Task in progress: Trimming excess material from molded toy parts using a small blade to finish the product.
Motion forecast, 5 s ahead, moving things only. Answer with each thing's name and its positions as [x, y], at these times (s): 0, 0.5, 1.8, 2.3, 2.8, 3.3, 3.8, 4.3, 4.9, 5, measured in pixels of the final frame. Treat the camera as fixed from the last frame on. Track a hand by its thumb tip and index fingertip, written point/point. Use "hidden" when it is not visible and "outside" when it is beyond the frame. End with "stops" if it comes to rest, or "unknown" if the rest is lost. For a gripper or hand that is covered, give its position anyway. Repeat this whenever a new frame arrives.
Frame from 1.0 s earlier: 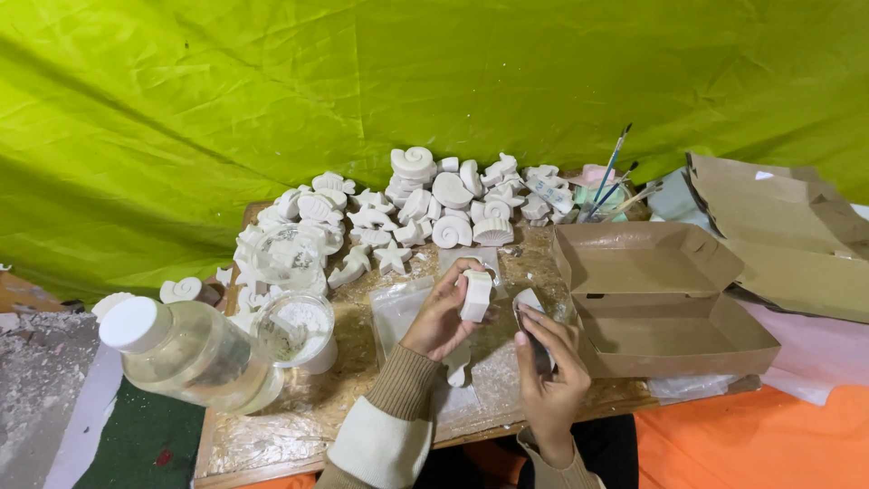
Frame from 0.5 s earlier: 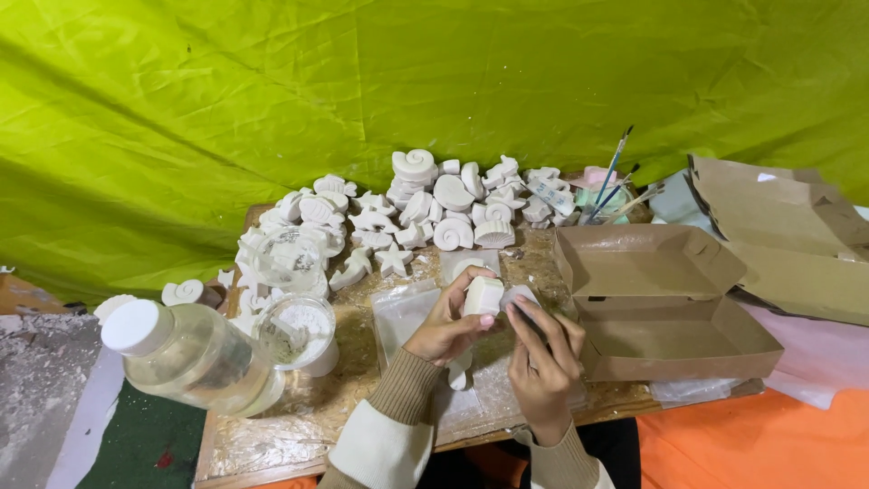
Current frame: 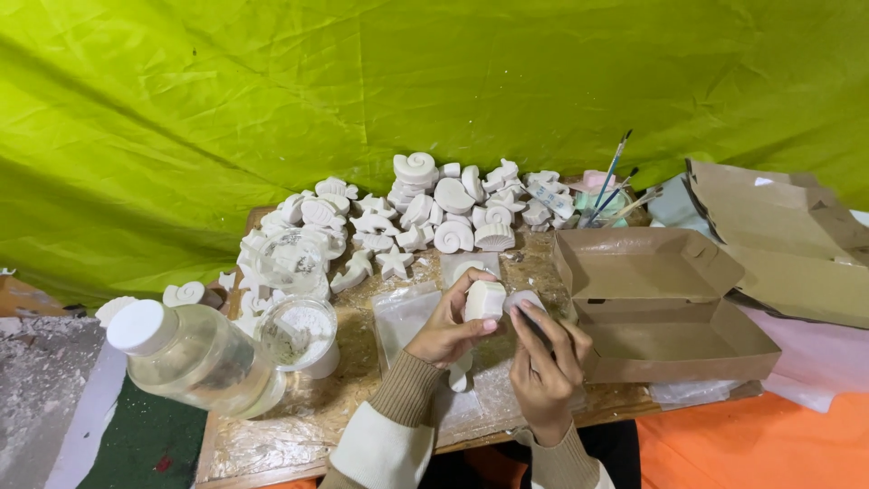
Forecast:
small flat gray trimming blade: [527, 315] [538, 303] [530, 327] [521, 341] stops
left hand: [493, 329]/[494, 279] [490, 332]/[492, 282] [477, 312]/[485, 268] [495, 333]/[488, 278] [491, 335]/[491, 279] [484, 335]/[477, 284] [495, 343]/[493, 295] [483, 320]/[477, 296] [489, 325]/[477, 291] [494, 331]/[481, 291]
right hand: [522, 328]/[513, 313] [519, 318]/[522, 302] [522, 347]/[528, 324] [523, 352]/[522, 309] [493, 360]/[490, 314] [520, 340]/[529, 301] [509, 312]/[534, 275] [496, 335]/[520, 296] [503, 333]/[504, 317] [521, 333]/[521, 324]

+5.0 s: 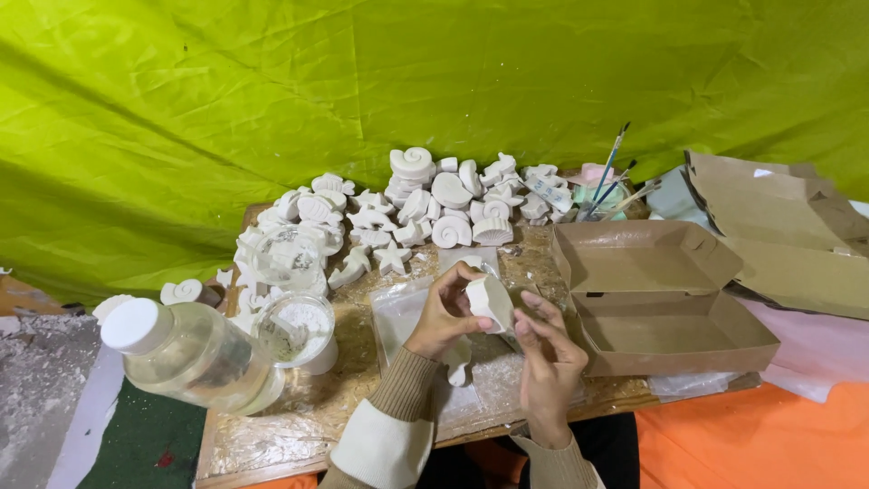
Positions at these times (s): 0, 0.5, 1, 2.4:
left hand: [489, 326]/[476, 286] [489, 332]/[477, 281] [489, 333]/[484, 289] [512, 336]/[504, 268]
right hand: [517, 328]/[517, 318] [552, 337]/[532, 293] [514, 334]/[511, 294] [491, 326]/[518, 304]

